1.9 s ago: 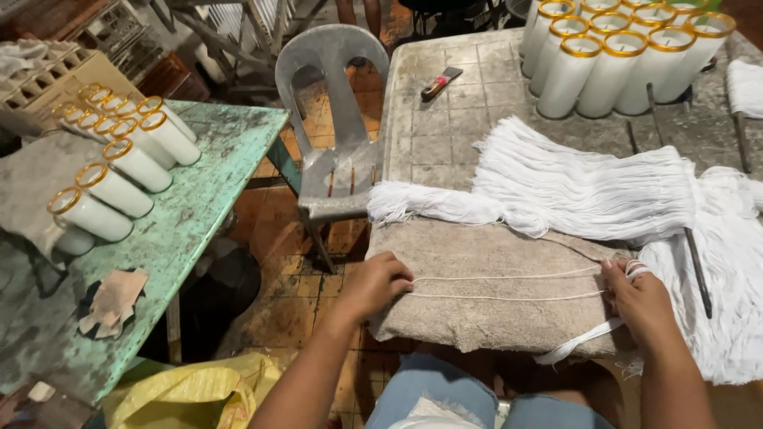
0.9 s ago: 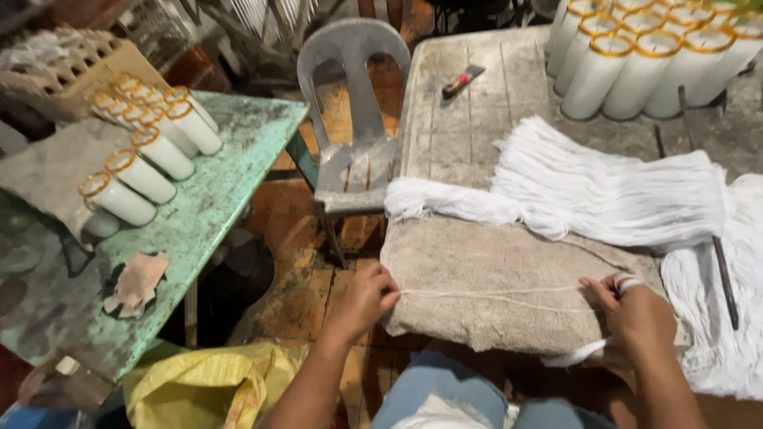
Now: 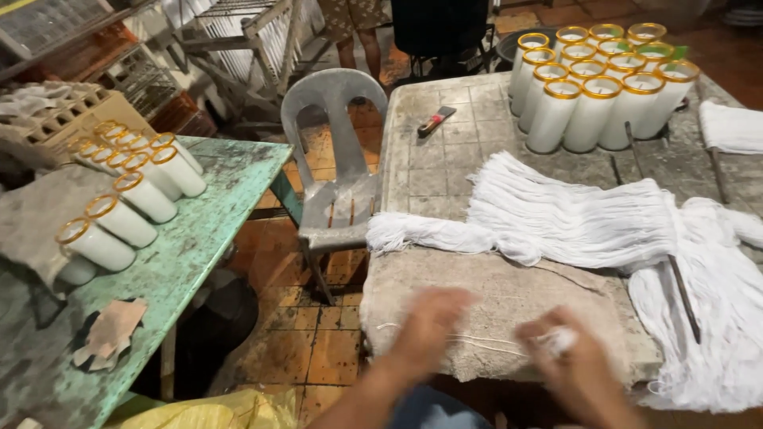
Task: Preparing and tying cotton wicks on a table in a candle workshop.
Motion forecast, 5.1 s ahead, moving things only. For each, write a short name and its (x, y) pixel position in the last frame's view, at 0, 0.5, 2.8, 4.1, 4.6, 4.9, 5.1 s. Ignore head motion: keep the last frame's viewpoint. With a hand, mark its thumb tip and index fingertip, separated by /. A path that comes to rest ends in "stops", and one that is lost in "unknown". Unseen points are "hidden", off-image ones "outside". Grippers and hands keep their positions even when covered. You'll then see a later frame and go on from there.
bunch of tied white wicks: (557, 342) (574, 347) (622, 253) hidden (626, 305) (614, 358) (610, 356)
white cotton wick strand: (483, 341) (519, 332) hidden hidden hidden hidden hidden
white cotton wick strand: hidden hidden hidden hidden (573, 297) (531, 295) (509, 294)
left hand: (459, 312)/(472, 304) (518, 333)/(516, 332) (537, 260)/(527, 239) (517, 255)/(517, 239) (569, 313)/(565, 317) (444, 282)/(450, 294) (400, 275)/(398, 283)
right hand: (528, 339)/(528, 330) (528, 337)/(525, 336) (585, 251)/(583, 244) unknown

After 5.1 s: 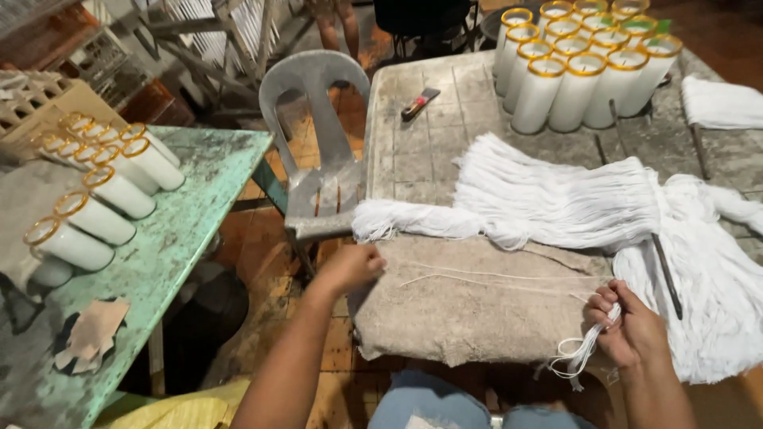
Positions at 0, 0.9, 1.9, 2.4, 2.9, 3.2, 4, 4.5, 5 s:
bunch of tied white wicks: (594, 336) (593, 338) (576, 317) (563, 324) (516, 353) (553, 329) (564, 331) (541, 350) (563, 275)
white cotton wick strand: (495, 279) (499, 281) (496, 299) (510, 309) (508, 311) (514, 316) (513, 316) (528, 326) hidden
left hand: (385, 265)/(383, 273) (404, 285)/(401, 286) (455, 282)/(471, 272) (504, 313)/(498, 313) (504, 308)/(498, 306) (508, 318)/(505, 315) (505, 314)/(499, 315) (526, 325)/(524, 322) (508, 256)/(509, 258)
right hand: (615, 281)/(617, 288) (613, 286)/(613, 291) (532, 316)/(536, 311) (513, 317)/(511, 311) (509, 314)/(508, 314) (521, 320)/(517, 324) (526, 318)/(526, 329) (496, 378)/(497, 347) outside/(756, 192)

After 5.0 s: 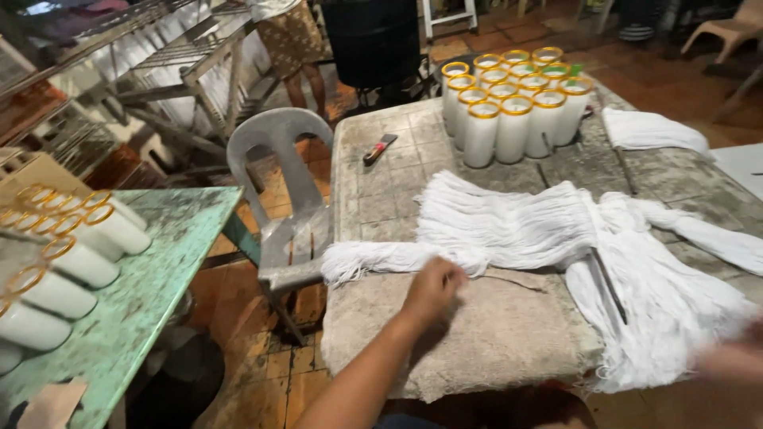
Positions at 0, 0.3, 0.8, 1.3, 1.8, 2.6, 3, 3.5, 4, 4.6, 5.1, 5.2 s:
bunch of tied white wicks: (521, 296) (528, 259) (524, 288) (625, 279) (582, 308) (581, 307) (581, 309) (603, 349) (514, 353) (488, 364) (518, 333) (518, 328)
white cotton wick strand: hidden hidden (491, 266) (538, 276) (482, 311) (460, 315) (459, 316) (477, 309) (476, 325) (485, 338) (478, 322) (483, 322)
left hand: (466, 283)/(467, 285) (467, 264)/(463, 258) (467, 257)/(463, 258) (484, 254)/(487, 248) (407, 306)/(415, 313) (365, 304)/(363, 303) (364, 318)/(363, 316) (365, 319)/(361, 319) (480, 330)/(490, 311) (487, 337)/(485, 335) (472, 322)/(474, 316) (478, 327)/(477, 323)
right hand: (657, 209)/(650, 205) (498, 257)/(499, 258) (511, 251)/(512, 250) (598, 281)/(593, 290) (554, 304)/(552, 311) (556, 304)/(554, 309) (555, 305)/(552, 311) (582, 302)/(595, 292) (475, 345)/(478, 307) (470, 329)/(460, 332) (486, 322)/(483, 326) (486, 318)/(485, 323)

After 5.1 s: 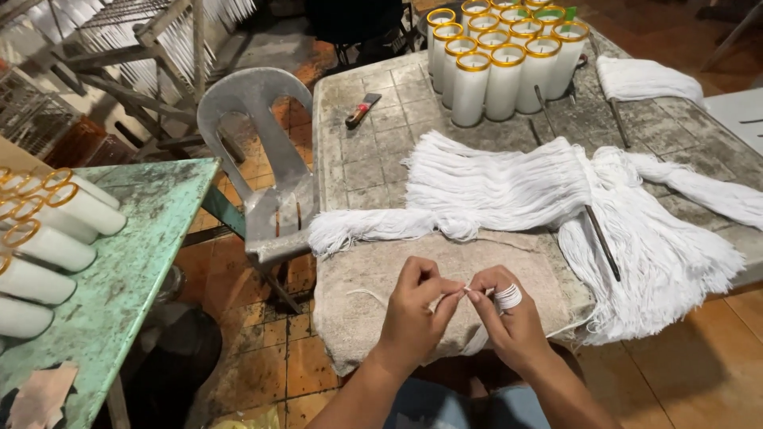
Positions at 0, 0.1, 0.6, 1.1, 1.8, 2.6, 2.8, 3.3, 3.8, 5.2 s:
bunch of tied white wicks: (507, 299) (507, 293) (499, 309) (501, 309) (651, 321) (505, 223) (511, 219) (644, 282) (550, 297) (540, 313)
white cotton wick strand: (466, 290) (471, 289) (475, 286) (455, 320) hidden hidden hidden hidden hidden hidden
white cotton wick strand: hidden hidden hidden hidden hidden hidden hidden hidden (490, 263) (447, 275)
left hand: (460, 290)/(462, 284) (466, 295)/(465, 292) (465, 291)/(461, 289) (481, 321)/(482, 324) (454, 223)/(454, 210) (454, 230)/(453, 221) (452, 229)/(453, 215) (443, 230)/(450, 211) (443, 267)/(453, 273) (352, 283)/(351, 285)
right hand: (475, 289)/(472, 293) (475, 285)/(473, 290) (492, 279)/(491, 291) (463, 317)/(537, 231) (557, 214)/(554, 202) (473, 225)/(476, 229) (481, 224)/(481, 225) (721, 188)/(710, 219) (538, 246)/(535, 252) (548, 252)/(548, 259)

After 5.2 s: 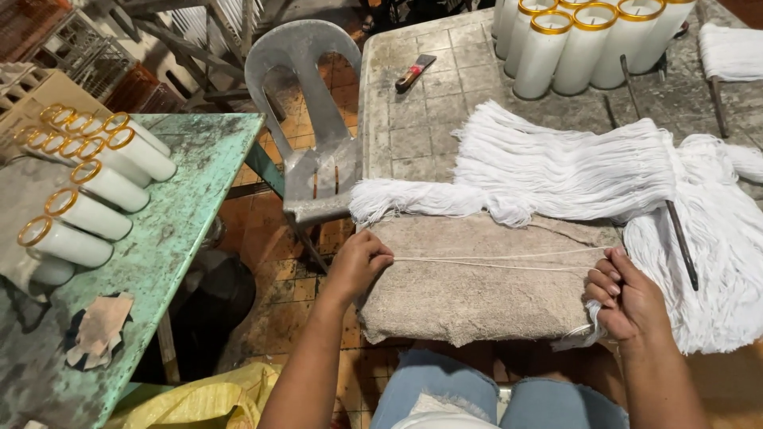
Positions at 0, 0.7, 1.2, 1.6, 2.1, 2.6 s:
bunch of tied white wicks: (594, 312) (651, 314) (584, 291) (531, 319) (564, 283) (570, 295)
white cotton wick strand: (495, 260) (516, 263) (532, 278) (520, 286) (528, 274) (517, 274)
left hand: (392, 257)/(391, 258) (402, 254)/(401, 253) (527, 284)/(528, 277) (533, 292)/(532, 287) (524, 281)/(521, 279) (518, 277)/(510, 279)
right hand: (613, 249)/(612, 256) (637, 268)/(651, 268) (534, 280)/(538, 280) (524, 281)/(508, 284) (535, 273)/(530, 280) (519, 283)/(520, 278)

